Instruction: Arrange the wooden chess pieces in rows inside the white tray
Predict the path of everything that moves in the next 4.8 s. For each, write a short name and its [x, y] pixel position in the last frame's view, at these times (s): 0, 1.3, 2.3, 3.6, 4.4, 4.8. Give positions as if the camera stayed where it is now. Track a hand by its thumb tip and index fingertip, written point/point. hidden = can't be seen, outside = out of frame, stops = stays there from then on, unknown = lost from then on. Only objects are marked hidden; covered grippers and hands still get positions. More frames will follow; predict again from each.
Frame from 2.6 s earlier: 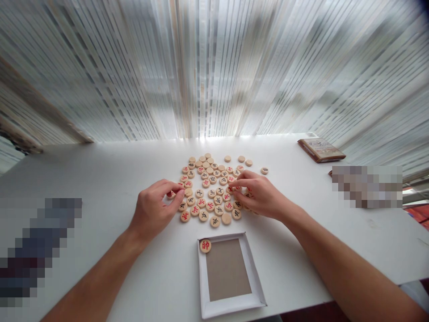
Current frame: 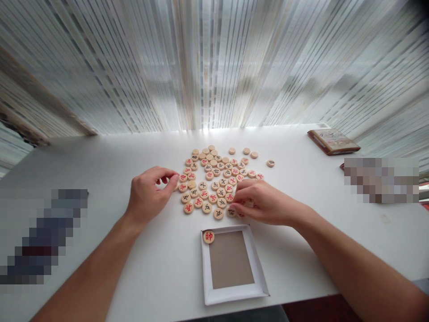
round wooden chess piece with black 将 character: [231, 211] [230, 210] [220, 202] [221, 205] [224, 207] [223, 210]
left hand: [175, 176]/[177, 179] [185, 183]/[190, 181] [222, 211]/[219, 202] [221, 214]/[227, 193] [222, 215]/[231, 197] [222, 217]/[232, 199]
right hand: [233, 206]/[242, 215] [231, 209]/[230, 212] [219, 207]/[217, 198] [220, 216]/[218, 201] [219, 220]/[222, 208] [221, 214]/[221, 210]

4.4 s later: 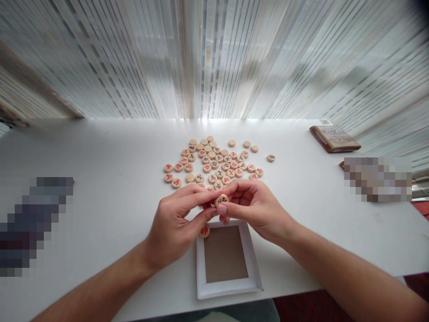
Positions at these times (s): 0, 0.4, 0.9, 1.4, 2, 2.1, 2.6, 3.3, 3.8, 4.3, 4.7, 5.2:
left hand: [219, 209]/[231, 191] [219, 211]/[231, 193] [217, 209]/[222, 192] [217, 208]/[211, 188] [222, 210]/[219, 189] [223, 210]/[219, 189] [220, 215]/[232, 200] [224, 208]/[226, 196] [221, 210]/[227, 198] [223, 207]/[222, 193] [221, 204]/[225, 203] [219, 205]/[226, 220]
right hand: [216, 215]/[220, 202] [219, 209]/[219, 204] [220, 207]/[218, 195] [216, 212]/[214, 189] [214, 213]/[219, 195] [216, 219]/[221, 196] [217, 211]/[227, 202] [220, 213]/[222, 199] [219, 210]/[223, 200] [222, 207]/[218, 195] [220, 208]/[209, 194] [217, 214]/[216, 202]

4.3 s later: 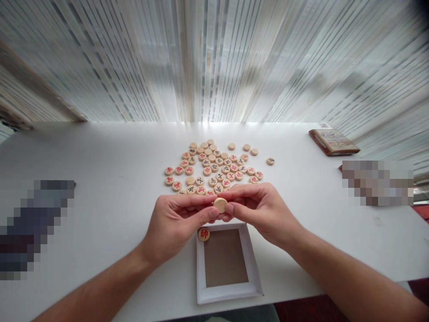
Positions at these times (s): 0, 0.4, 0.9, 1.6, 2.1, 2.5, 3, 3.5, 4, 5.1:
round wooden chess piece with black 将 character: [221, 205] [218, 205] [220, 209] [219, 215] [205, 236] stops
left hand: [223, 211]/[222, 197] [221, 207]/[225, 206] [219, 208]/[226, 223] [200, 188]/[213, 202] [196, 187]/[203, 201] [198, 189]/[202, 204] [196, 188]/[202, 202] [186, 179]/[194, 190] [164, 165]/[168, 173] [168, 169]/[170, 171]
right hand: [222, 211]/[218, 198] [219, 212]/[209, 198] [217, 218]/[216, 206] [220, 222]/[216, 212] [206, 242]/[205, 235] [204, 241]/[205, 233] [207, 240]/[207, 238] [221, 208]/[226, 210] [247, 163]/[247, 172] [244, 166]/[239, 167]

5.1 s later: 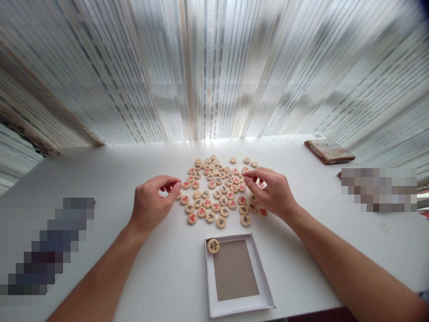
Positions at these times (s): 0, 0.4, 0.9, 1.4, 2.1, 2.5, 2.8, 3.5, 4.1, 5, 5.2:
round wooden chess piece with red 士 character: [235, 171] [235, 171] [236, 169] [247, 169] [223, 209] [221, 210] [223, 214] stops
left hand: [178, 184]/[180, 186] [183, 188]/[184, 188] [189, 191]/[191, 192] [188, 192]/[192, 193] [218, 209]/[217, 204] [223, 213]/[225, 205] [228, 218]/[230, 214] [229, 220]/[228, 212] [231, 221]/[230, 213] stops
right hand: [245, 178]/[241, 179] [257, 167]/[251, 166] [235, 171]/[230, 168] [247, 173]/[243, 166] [221, 219]/[222, 203] [221, 213]/[220, 206] [220, 221]/[225, 214] [222, 232]/[225, 211] [224, 216]/[226, 217] [222, 221]/[221, 210] [223, 217]/[220, 212]

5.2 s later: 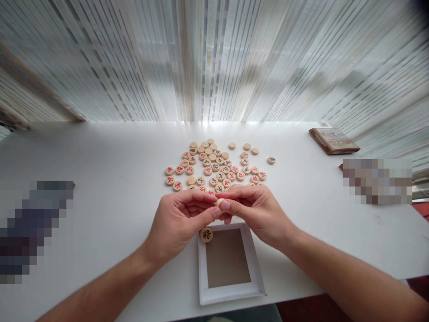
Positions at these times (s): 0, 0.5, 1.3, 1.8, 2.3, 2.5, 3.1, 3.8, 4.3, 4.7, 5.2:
left hand: [226, 210]/[225, 205] [218, 201]/[215, 195] [217, 198]/[218, 198] [219, 204]/[218, 197] [221, 202]/[223, 198] [219, 202]/[222, 196] [223, 209]/[216, 196] [226, 216]/[219, 197] [226, 211]/[226, 198] [220, 203]/[217, 195] [227, 209]/[225, 197]
right hand: [218, 207]/[216, 200] [217, 216]/[213, 192] [215, 219]/[215, 199] [216, 216]/[216, 198] [218, 215]/[213, 196] [218, 213]/[215, 197] [218, 211]/[215, 197] [220, 208]/[218, 203] [221, 204]/[222, 208] [216, 223]/[221, 202] [216, 214]/[221, 207]

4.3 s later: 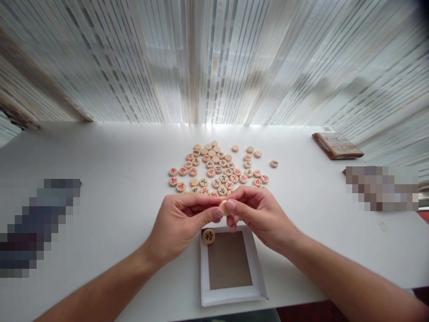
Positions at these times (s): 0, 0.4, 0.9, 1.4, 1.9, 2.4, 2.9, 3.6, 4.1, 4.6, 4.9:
round wooden chess piece with red 士 character: [224, 207] [225, 205] [228, 204] [227, 205] [224, 204] [222, 207] [225, 205] [229, 245] [220, 239] [217, 235] [216, 233]
left hand: [229, 212]/[230, 200] [223, 205]/[221, 196] [230, 211]/[228, 199] [228, 208]/[225, 198] [227, 208]/[223, 199] [225, 206]/[234, 201] [217, 199]/[226, 197] [205, 195]/[211, 199] [208, 202]/[214, 209] [212, 213]/[217, 220] [213, 213]/[218, 219]
right hand: [225, 206]/[226, 210] [220, 225]/[224, 203] [220, 215]/[224, 209] [222, 216]/[219, 201] [223, 207]/[215, 203] [221, 216]/[213, 199] [228, 212]/[213, 201] [235, 254]/[228, 248] [224, 245]/[216, 236] [222, 241]/[217, 244] [222, 239]/[219, 242]

